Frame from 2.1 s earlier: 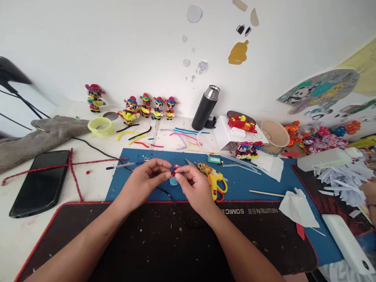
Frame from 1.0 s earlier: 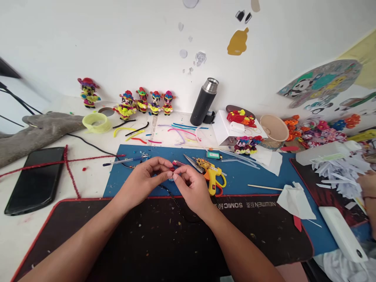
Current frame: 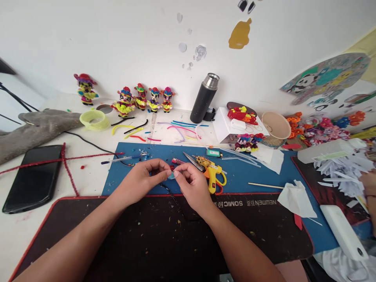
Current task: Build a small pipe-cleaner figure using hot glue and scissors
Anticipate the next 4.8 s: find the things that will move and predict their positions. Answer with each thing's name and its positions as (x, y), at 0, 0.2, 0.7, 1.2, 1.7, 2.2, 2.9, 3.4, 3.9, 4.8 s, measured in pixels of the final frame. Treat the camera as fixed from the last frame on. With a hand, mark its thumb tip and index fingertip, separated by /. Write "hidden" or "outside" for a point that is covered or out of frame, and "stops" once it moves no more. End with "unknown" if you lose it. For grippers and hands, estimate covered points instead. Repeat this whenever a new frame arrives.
left hand: (174, 170)/(169, 175) (174, 170)/(170, 175) (175, 171)/(171, 176) (176, 172)/(172, 177) (175, 174)/(172, 161) (174, 176)/(174, 165) stops

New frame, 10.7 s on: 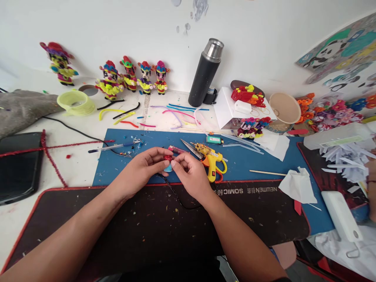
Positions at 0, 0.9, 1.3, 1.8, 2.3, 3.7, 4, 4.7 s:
small blue and red pipe-cleaner figure: (168, 164) (168, 163) (168, 162) (165, 158) (156, 149) (165, 161) stops
left hand: (174, 161)/(174, 156) (174, 160)/(174, 155) (170, 155)/(172, 153) (164, 147)/(171, 148) (146, 133)/(159, 139) (166, 165)/(172, 150) (167, 167)/(173, 154) (165, 165)/(168, 154)
right hand: (171, 162)/(174, 165) (173, 160)/(174, 165) (173, 160)/(174, 165) (176, 157)/(178, 162) (188, 153)/(186, 159) (179, 166)/(181, 181) (178, 165)/(180, 180) (177, 167)/(176, 182)

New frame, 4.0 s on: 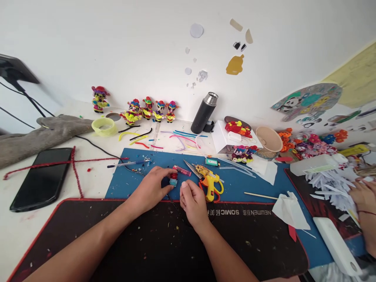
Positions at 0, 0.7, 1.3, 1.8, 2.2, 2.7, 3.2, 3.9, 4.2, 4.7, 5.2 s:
small blue and red pipe-cleaner figure: (173, 180) (171, 179) (172, 177) (171, 178) (162, 179) (162, 179) (162, 179) (160, 179) (162, 176) (166, 176) (165, 179)
left hand: (171, 184)/(177, 172) (170, 182)/(172, 172) (175, 179)/(172, 173) (171, 175)/(173, 172) (167, 172)/(171, 171) (138, 144)/(138, 146) (72, 132)/(66, 134) (108, 134)/(117, 145) (142, 144)/(147, 151) (165, 168)/(170, 167) (167, 170)/(169, 175)
right hand: (183, 181)/(183, 196) (181, 183)/(179, 198) (181, 184)/(180, 199) (181, 183)/(180, 199) (180, 183)/(179, 198) (180, 183)/(180, 199) (174, 184)/(174, 195) (160, 185)/(164, 180) (163, 178)/(165, 181) (172, 174)/(172, 187) (169, 178)/(167, 185)

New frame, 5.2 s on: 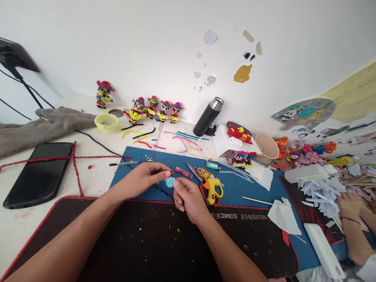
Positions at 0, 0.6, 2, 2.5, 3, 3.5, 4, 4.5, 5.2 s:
left hand: (173, 172)/(173, 177) (175, 185)/(179, 173) (163, 164)/(161, 164) (170, 166)/(168, 168) (171, 163)/(166, 167) (179, 181)/(174, 185) (178, 185)/(176, 188) stops
right hand: (174, 179)/(171, 187) (178, 179)/(177, 187) (181, 184)/(175, 192) (178, 188)/(172, 195) (181, 186)/(175, 193) (183, 183)/(179, 188) stops

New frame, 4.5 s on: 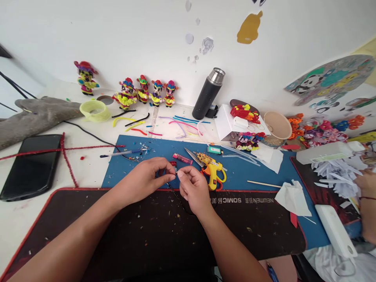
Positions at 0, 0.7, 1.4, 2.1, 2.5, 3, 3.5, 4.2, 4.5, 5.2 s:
yellow hot glue gun: (212, 168) (212, 168) (212, 168) (212, 168) (212, 168) (210, 168) (219, 174) (210, 186) (203, 183) (209, 177)
left hand: (176, 174)/(174, 176) (176, 172)/(174, 176) (175, 172)/(174, 176) (170, 164)/(167, 168) (168, 164)/(166, 168) (169, 166)/(168, 170) (167, 164)/(167, 168) (167, 163)/(166, 167) (163, 157)/(163, 160) (166, 155)/(166, 157)
right hand: (179, 170)/(179, 176) (177, 171)/(179, 177) (178, 172)/(178, 178) (191, 179)/(190, 184) (214, 174)/(215, 176) (210, 173)/(213, 179) (222, 176)/(218, 186) (215, 187)/(205, 195) (202, 187)/(194, 191) (208, 178)/(199, 180)

